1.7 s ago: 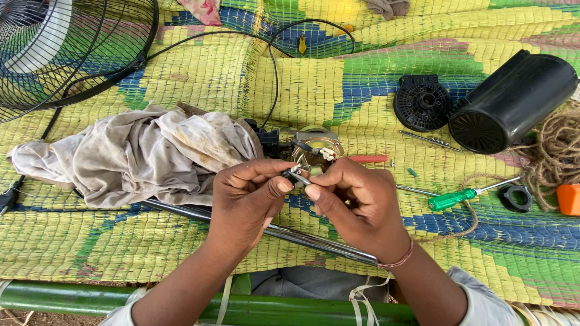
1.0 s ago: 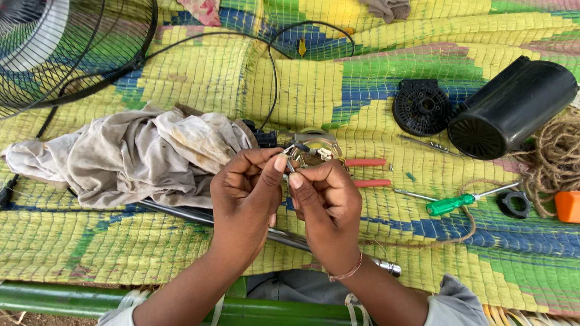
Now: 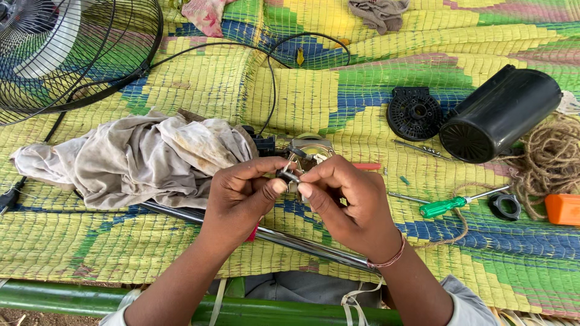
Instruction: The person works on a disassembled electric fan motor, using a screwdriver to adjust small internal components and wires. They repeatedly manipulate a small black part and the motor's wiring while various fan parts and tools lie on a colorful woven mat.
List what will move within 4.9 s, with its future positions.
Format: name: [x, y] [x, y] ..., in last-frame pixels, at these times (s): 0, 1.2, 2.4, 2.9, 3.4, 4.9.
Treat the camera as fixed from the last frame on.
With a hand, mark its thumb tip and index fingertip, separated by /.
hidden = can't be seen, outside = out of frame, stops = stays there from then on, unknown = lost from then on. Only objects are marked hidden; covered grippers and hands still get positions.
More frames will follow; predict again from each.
small black electrical component: [284, 175] [248, 156] [275, 178] [268, 180] [273, 182] [278, 183]
thin silver metal tool: [295, 178] [511, 137] [296, 194] [283, 188] [289, 188] [289, 187]
left hand: [280, 185]/[288, 167] [248, 165]/[256, 147] [268, 181]/[285, 169] [267, 180]/[275, 174] [271, 182]/[284, 176] [271, 181]/[279, 176]
right hand: [304, 189]/[309, 183] [454, 147]/[471, 164] [297, 200]/[299, 190] [291, 202]/[291, 195] [299, 200]/[296, 194] [300, 191]/[299, 196]

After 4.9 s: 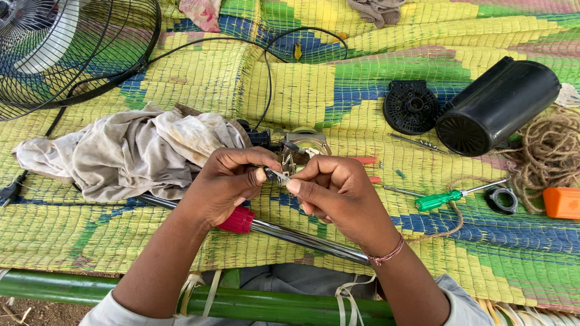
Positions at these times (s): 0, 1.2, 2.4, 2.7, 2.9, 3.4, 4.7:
small black electrical component: [273, 175] [270, 163] [292, 168] [298, 173] [293, 181] [294, 191] [293, 185]
thin silver metal tool: [283, 177] [278, 168] [313, 149] [322, 149] [327, 170] [343, 158] [316, 202]
left hand: [265, 172]/[274, 167] [266, 161]/[276, 156] [283, 180]/[286, 155] [296, 191]/[291, 165] [295, 187]/[284, 170] [296, 197]/[287, 184] [288, 170]/[281, 197]
right hand: [294, 182]/[293, 187] [287, 176]/[288, 181] [306, 160]/[300, 165] [313, 162]/[312, 168] [312, 175]/[317, 183] [304, 172]/[307, 181] [305, 196]/[301, 187]

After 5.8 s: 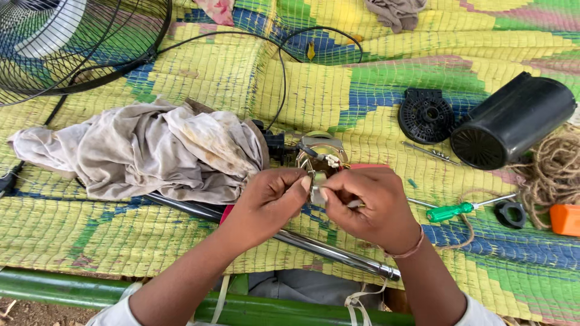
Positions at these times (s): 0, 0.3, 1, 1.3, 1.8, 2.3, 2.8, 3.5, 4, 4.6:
small black electrical component: [296, 176] [292, 171] [293, 178] [298, 177] [298, 171] [297, 174] [290, 170] [290, 176] [287, 172] [282, 190]
thin silver metal tool: [353, 204] [335, 193] [311, 190] [310, 189] [308, 180] [306, 184] [302, 177] [301, 183] [300, 180] [292, 198]
left hand: [308, 183]/[298, 207] [283, 163]/[296, 185] [280, 166]/[311, 174] [287, 167]/[318, 172] [291, 172]/[313, 172] [285, 167]/[308, 177] [278, 166]/[300, 173] [283, 167]/[303, 179] [279, 159]/[294, 173] [279, 174]/[289, 185]
right hand: [319, 195]/[323, 194] [338, 201]/[329, 203] [314, 203]/[316, 206] [313, 203]/[314, 202] [310, 197]/[311, 203] [309, 198]/[310, 199] [305, 191]/[309, 204] [304, 197]/[315, 211] [302, 184]/[307, 201] [298, 208]/[309, 208]

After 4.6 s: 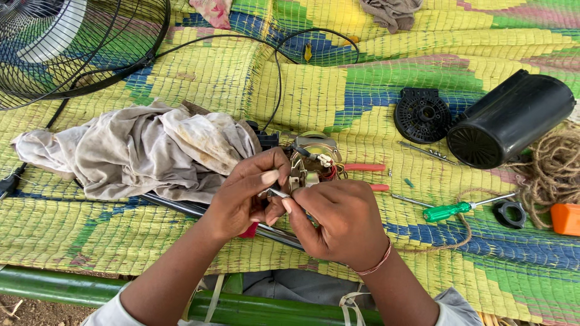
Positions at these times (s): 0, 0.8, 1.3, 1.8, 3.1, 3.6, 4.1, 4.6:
small black electrical component: [273, 187] [269, 183] [265, 181] [266, 176] hidden hidden hidden hidden
thin silver metal tool: [282, 195] [282, 188] [271, 187] [269, 179] [282, 195] [290, 200] hidden hidden
left hand: [269, 172]/[280, 183] [268, 157]/[276, 180] [258, 151]/[267, 181] [258, 149]/[274, 179] [277, 168]/[274, 194] [286, 167]/[271, 195] [300, 177]/[293, 204] [302, 175]/[283, 202]
right hand: [288, 205]/[299, 205] [285, 198]/[295, 209] [274, 199]/[288, 212] [272, 187]/[279, 209] [286, 201]/[289, 194] [293, 210]/[302, 208] [294, 217]/[303, 210] [297, 210]/[307, 213]

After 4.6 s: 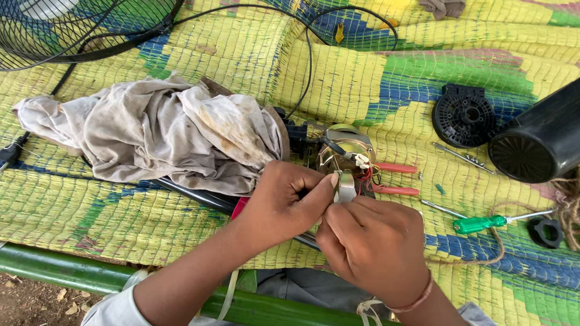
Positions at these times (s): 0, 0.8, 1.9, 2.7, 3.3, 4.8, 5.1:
small black electrical component: hidden [282, 156] [304, 171] [322, 160] [320, 164] [320, 183] [313, 181]
thin silver metal tool: hidden [360, 216] [324, 189] [339, 180] [335, 181] [363, 199] [340, 218]
left hand: [335, 178]/[310, 205] [277, 126]/[285, 164] [295, 143]/[317, 169] [317, 166]/[335, 143] [319, 170]/[334, 170] [314, 188]/[331, 180] [305, 185]/[318, 178]
right hand: [325, 216]/[338, 222] [341, 223]/[332, 184] [329, 207]/[334, 188] [344, 193]/[349, 175] [341, 195]/[346, 183] [376, 210]/[381, 199] [338, 219]/[342, 201]

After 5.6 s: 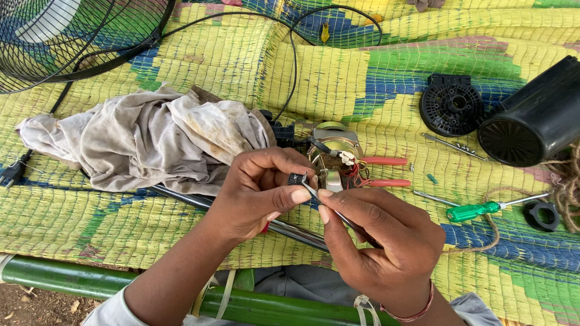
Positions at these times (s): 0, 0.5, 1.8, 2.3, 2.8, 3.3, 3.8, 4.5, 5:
small black electrical component: [297, 179] [307, 184] [310, 172] [308, 172] [312, 172] [308, 174] [302, 174] [300, 169] [299, 167]
thin silver metal tool: [331, 207] [331, 199] [326, 184] [323, 184] [332, 193] [332, 194] [314, 179] [312, 174] [313, 172]
left hand: [301, 192]/[306, 176] [312, 192]/[305, 170] [305, 187]/[307, 167] [302, 180]/[311, 151] [308, 182]/[329, 163] [304, 184]/[318, 170] [300, 180]/[314, 165] [301, 177]/[307, 157] [299, 178]/[296, 142]
right hand: [326, 207]/[329, 189] [326, 198]/[331, 188] [329, 193]/[333, 182] [327, 193]/[332, 183] [324, 190]/[331, 183] [323, 191]/[331, 191] [324, 191]/[322, 192] [315, 187]/[315, 199] [319, 183]/[321, 166]

